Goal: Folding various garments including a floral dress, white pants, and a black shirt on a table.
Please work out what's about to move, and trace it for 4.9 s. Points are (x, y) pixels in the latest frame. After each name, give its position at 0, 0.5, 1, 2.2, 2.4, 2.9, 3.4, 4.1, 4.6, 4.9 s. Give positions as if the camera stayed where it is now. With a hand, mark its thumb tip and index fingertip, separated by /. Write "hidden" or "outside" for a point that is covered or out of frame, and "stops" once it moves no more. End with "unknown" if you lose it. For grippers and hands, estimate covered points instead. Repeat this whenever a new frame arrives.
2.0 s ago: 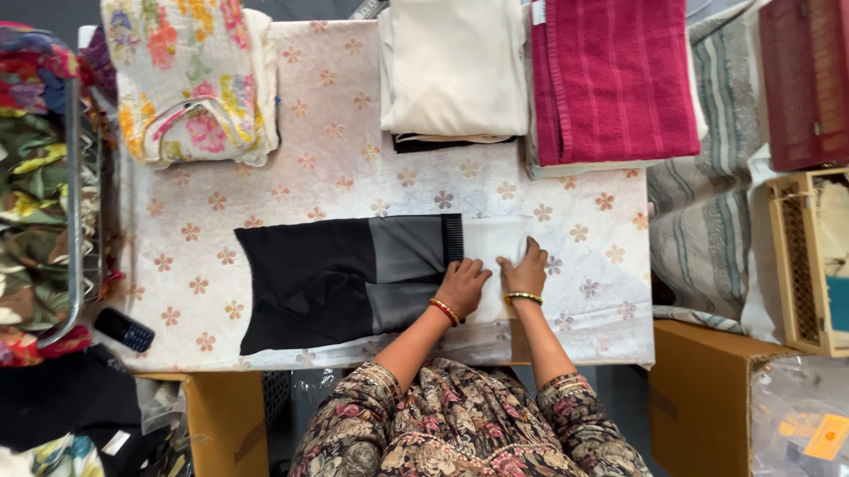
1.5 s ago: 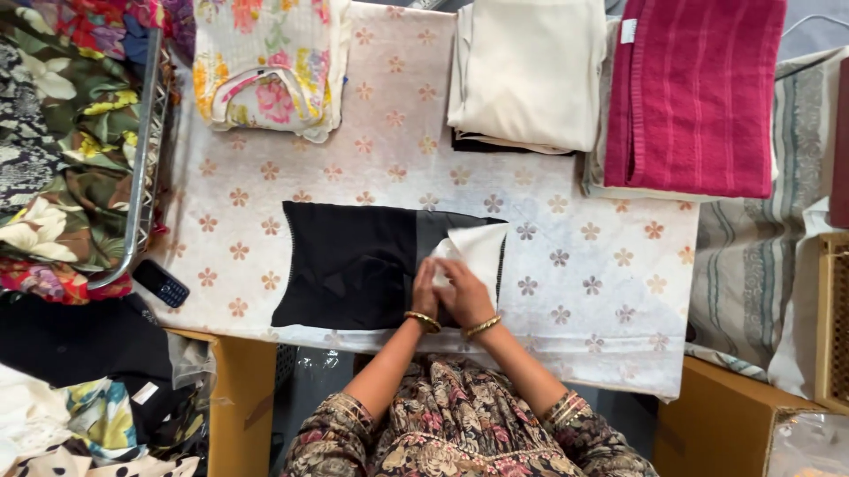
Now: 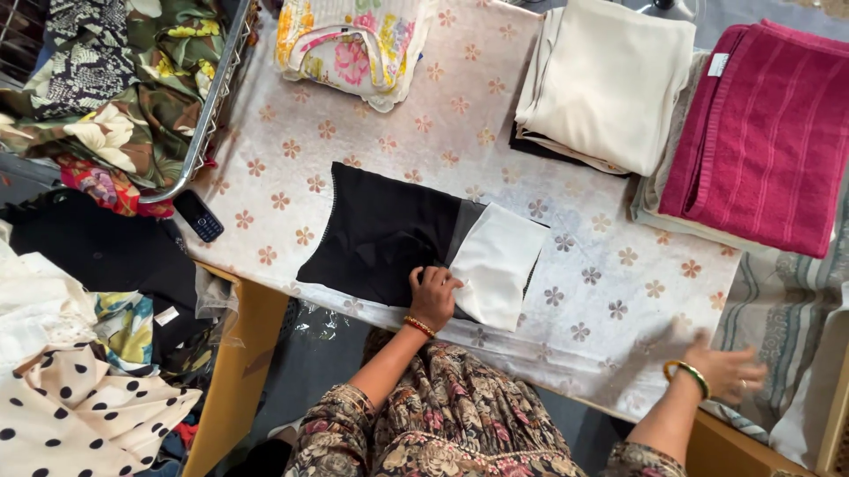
black, grey and white shirt: (422, 248) (418, 251) (426, 252) (406, 242) (407, 238) (407, 247) (413, 249) (414, 252) (426, 253) (424, 253)
left hand: (452, 293)/(463, 281) (511, 337)/(526, 325) (520, 330)/(529, 318) (376, 272)/(370, 267) (374, 264)/(369, 257) (368, 222)/(356, 195) (355, 251)/(357, 223) (342, 244)/(336, 225) (348, 246)/(359, 241) (377, 260)/(381, 250)
right hand: (699, 327)/(722, 340) (529, 248)/(545, 225) (546, 238)/(555, 226) (394, 294)/(381, 257) (383, 290)/(380, 257) (413, 235)/(422, 208) (425, 241)/(431, 244) (508, 275)/(538, 259) (509, 290)/(534, 275) (511, 281)/(539, 269)

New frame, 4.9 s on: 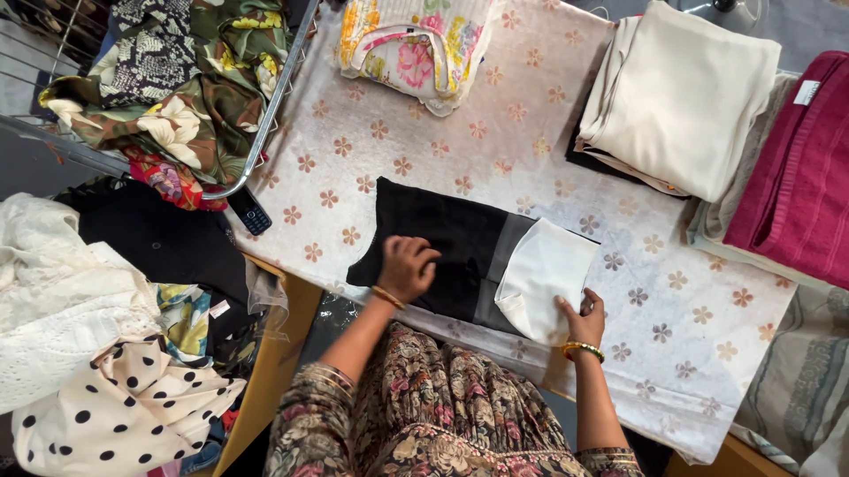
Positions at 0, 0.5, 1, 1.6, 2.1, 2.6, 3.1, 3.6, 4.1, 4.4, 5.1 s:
black, grey and white shirt: (475, 262) (445, 250) (423, 260) (389, 258) (392, 243) (428, 204) (445, 225) (446, 222) (453, 220) (447, 221) (454, 226)
left hand: (433, 267)/(438, 257) (458, 279)/(468, 272) (426, 293)/(402, 268) (362, 277)/(351, 273) (370, 259)/(357, 246) (393, 256)/(400, 250) (412, 246)/(413, 237) (451, 273)/(453, 247) (441, 279)/(440, 252) (413, 256)/(406, 243) (423, 257)/(415, 239)
right hand: (558, 300)/(586, 290) (478, 282)/(495, 249) (430, 224)/(410, 214) (389, 191)/(383, 187) (419, 186)/(408, 165) (511, 248)/(501, 238) (510, 237)/(517, 226) (501, 228)/(508, 228) (504, 233)/(513, 222) (498, 246)/(514, 230) (500, 258)/(505, 255)

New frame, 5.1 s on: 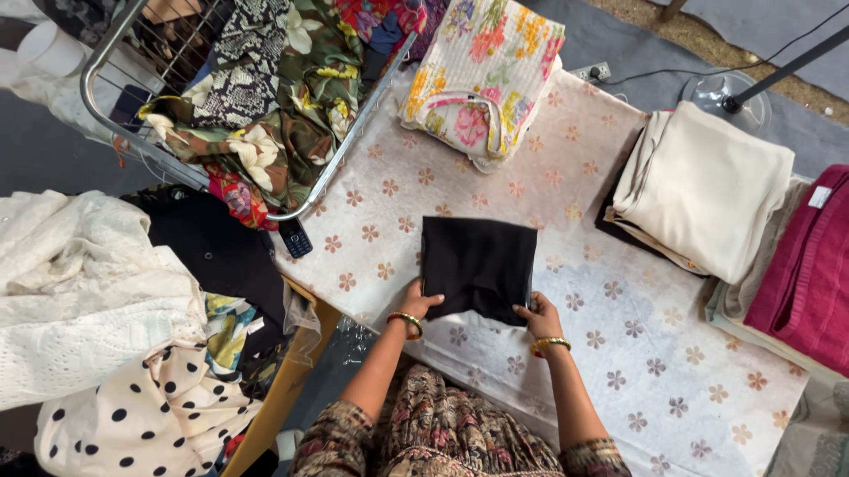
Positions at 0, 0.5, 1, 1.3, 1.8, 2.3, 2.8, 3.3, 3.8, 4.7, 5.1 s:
black, grey and white shirt: (478, 268) (506, 160) (496, 91) (492, 86) (477, 103) (478, 108) (483, 73) stops
green floral pants with snakeskin cuffs: (269, 113) (269, 113) (269, 113) (269, 113) (269, 113) (269, 113) (269, 113) (281, 71) (557, 238) (524, 259) (523, 258)
left hand: (442, 294)/(433, 276) (451, 152)/(461, 132) (436, 114)/(433, 75) (439, 109)/(436, 72) (486, 99)/(496, 66) (488, 102)/(496, 70) (387, 92)/(389, 81) (310, 100)/(306, 102) (602, 321)/(595, 317) (336, 252)/(312, 231) (323, 254)/(302, 228)
right hand: (516, 303)/(521, 301) (567, 182)/(575, 167) (515, 155)/(523, 153) (517, 143)/(538, 130) (475, 120)/(496, 80) (476, 124)/(497, 87) (522, 243)/(539, 224) (512, 291)/(529, 268) (577, 300)/(585, 279) (569, 356)/(590, 321) (553, 347)/(569, 313)

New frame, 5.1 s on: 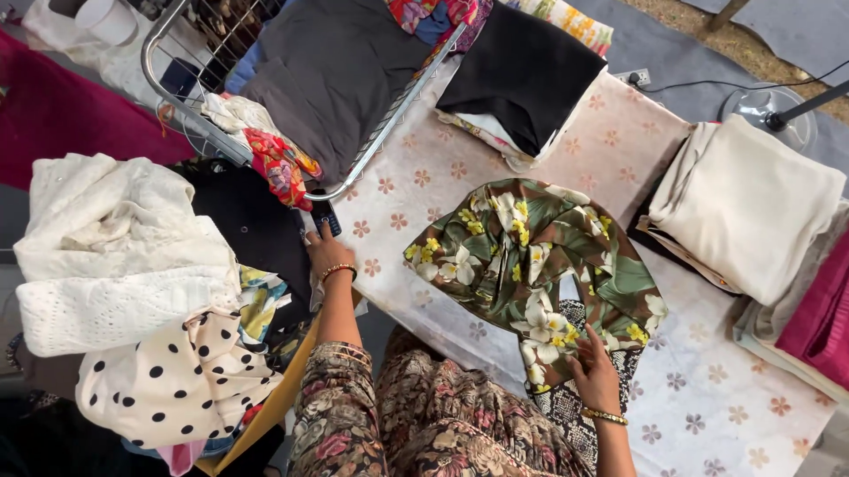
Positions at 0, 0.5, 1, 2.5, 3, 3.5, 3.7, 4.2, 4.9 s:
green floral pants with snakeskin cuffs: (544, 265) (538, 265) (533, 267) (553, 271) (536, 275) (521, 275) stops
left hand: (343, 248)/(324, 221) (350, 248)/(325, 219) (339, 243)/(322, 218) (465, 262)/(460, 234) (392, 234)/(388, 217) (449, 235)/(454, 224) (403, 179)/(395, 167) (398, 241)/(404, 221) (459, 232)/(460, 192)
right hand: (568, 358)/(587, 324) (562, 357)/(577, 324) (574, 373)/(591, 346) (576, 372)/(612, 356) (683, 387)/(688, 368) (615, 319)/(651, 307) (666, 317)/(686, 312) (639, 393)/(648, 375) (614, 292)/(610, 274)

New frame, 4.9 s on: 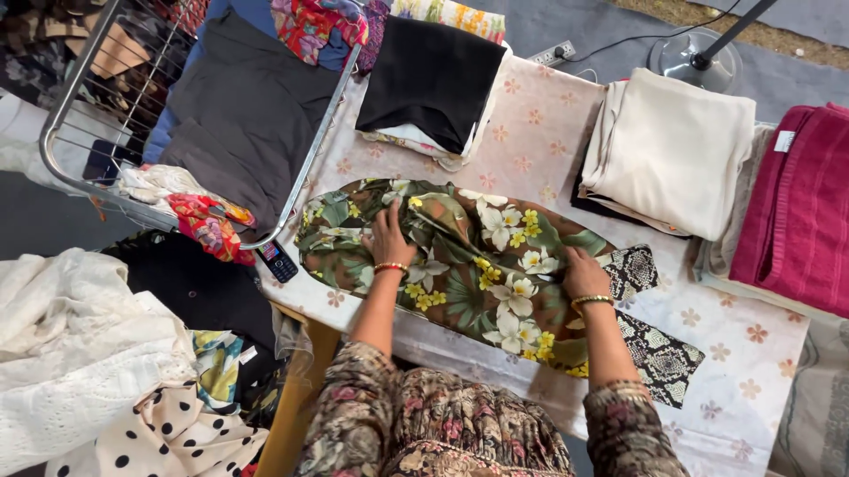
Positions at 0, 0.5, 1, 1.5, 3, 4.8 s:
green floral pants with snakeskin cuffs: (471, 272) (483, 267) (480, 272) (489, 267) (485, 272) (511, 275)
left hand: (412, 244)/(402, 206) (325, 205)/(324, 193) (352, 239)/(337, 204) (345, 220)/(345, 210) (346, 247)/(319, 248) (345, 240)/(344, 250)
right hand: (573, 266)/(565, 250) (689, 267)/(688, 267) (619, 277)/(620, 274) (671, 239)/(671, 231) (682, 322)/(694, 325) unknown

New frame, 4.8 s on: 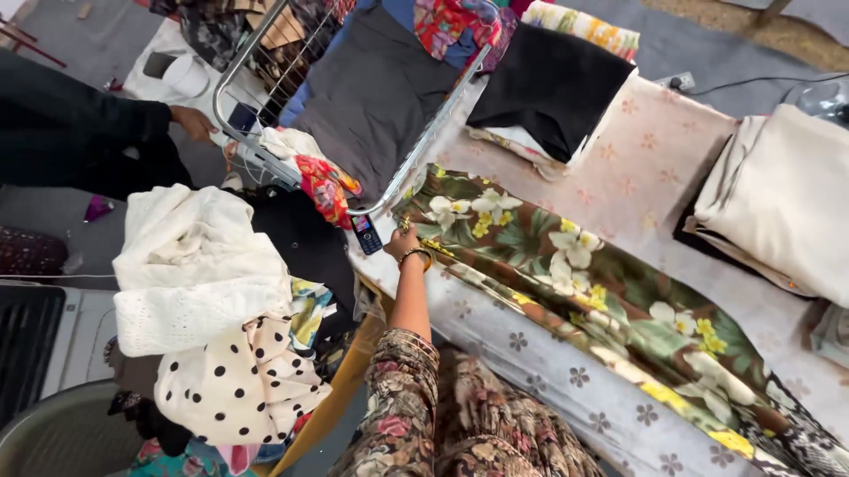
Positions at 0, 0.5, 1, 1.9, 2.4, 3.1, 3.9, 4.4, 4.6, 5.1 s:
green floral pants with snakeskin cuffs: (570, 285) (596, 306) (648, 248) (560, 297) (544, 304) (542, 299) (543, 295) (546, 315) (533, 307) (554, 310)
left hand: (411, 222)/(408, 230) (416, 207)/(413, 208) (418, 129)/(397, 100) (383, 246)/(356, 234) (371, 247)/(356, 250) (493, 281)/(494, 247) (523, 199)/(527, 199) (484, 269)/(494, 263) (486, 268)/(496, 262) (437, 241)/(443, 236)

